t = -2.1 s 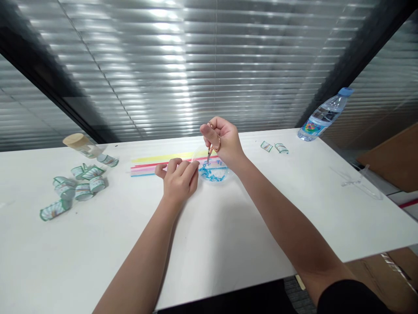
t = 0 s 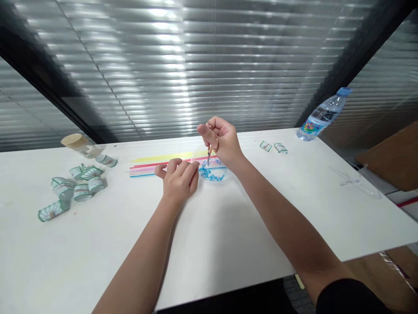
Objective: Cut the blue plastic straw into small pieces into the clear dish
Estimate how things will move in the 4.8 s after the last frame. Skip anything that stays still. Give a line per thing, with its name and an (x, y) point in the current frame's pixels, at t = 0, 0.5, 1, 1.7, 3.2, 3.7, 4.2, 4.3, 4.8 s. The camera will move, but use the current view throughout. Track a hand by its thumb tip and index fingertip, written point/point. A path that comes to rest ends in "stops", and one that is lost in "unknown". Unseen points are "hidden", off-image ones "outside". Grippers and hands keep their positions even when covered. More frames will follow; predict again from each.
small rose-gold scissors: (211, 147) (211, 146) (211, 146) (212, 146) (221, 140) (223, 138) (219, 138) stops
right hand: (197, 124)/(212, 135) (198, 122)/(213, 135) (198, 123)/(212, 136) (199, 123)/(213, 135) (210, 112)/(226, 131) (215, 105)/(225, 124) (210, 112)/(222, 128) stops

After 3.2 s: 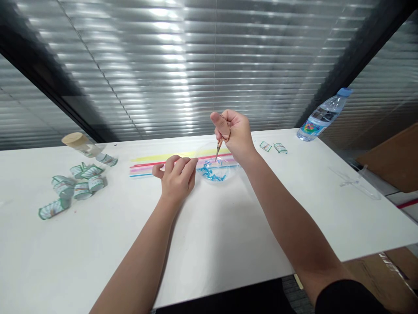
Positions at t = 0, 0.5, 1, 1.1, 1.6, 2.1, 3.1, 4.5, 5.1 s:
right hand: (210, 111)/(226, 130) (215, 105)/(225, 124) (210, 112)/(222, 127) (210, 112)/(222, 127) (209, 113)/(222, 128) (209, 112)/(223, 128) (203, 117)/(218, 131) (204, 116)/(219, 131) (206, 114)/(223, 132)

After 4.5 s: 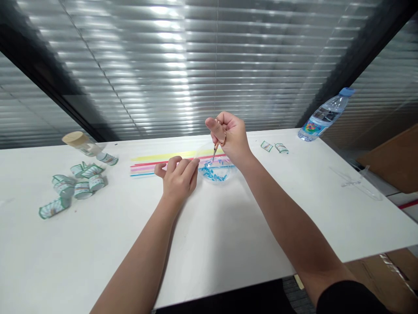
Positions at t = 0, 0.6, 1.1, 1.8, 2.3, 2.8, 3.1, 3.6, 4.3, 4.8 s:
right hand: (205, 116)/(220, 130) (208, 113)/(224, 131) (205, 118)/(218, 130) (198, 124)/(214, 133) (197, 124)/(215, 134) (198, 121)/(217, 135) (203, 118)/(218, 131) (199, 124)/(214, 134) (204, 117)/(220, 131) (203, 119)/(219, 132)

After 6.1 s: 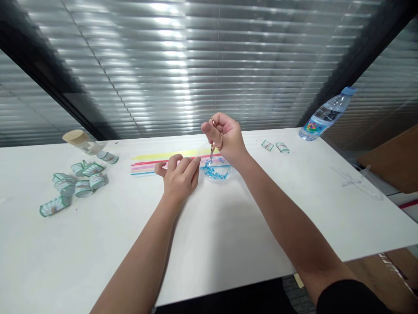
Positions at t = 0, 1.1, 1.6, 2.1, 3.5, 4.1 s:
small rose-gold scissors: (214, 143) (219, 140) (222, 137) (218, 138) (216, 141) (216, 141)
right hand: (198, 123)/(216, 132) (205, 115)/(222, 130) (210, 112)/(225, 127) (207, 115)/(221, 127) (203, 120)/(217, 132) (205, 118)/(219, 130)

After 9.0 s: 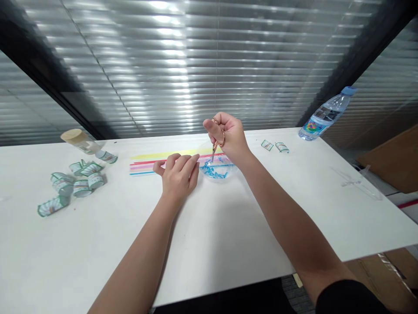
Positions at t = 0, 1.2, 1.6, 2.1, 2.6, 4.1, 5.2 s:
right hand: (203, 117)/(218, 131) (205, 116)/(220, 127) (199, 122)/(216, 132) (197, 125)/(216, 132) (198, 124)/(215, 132) (199, 122)/(213, 133) (206, 113)/(221, 130)

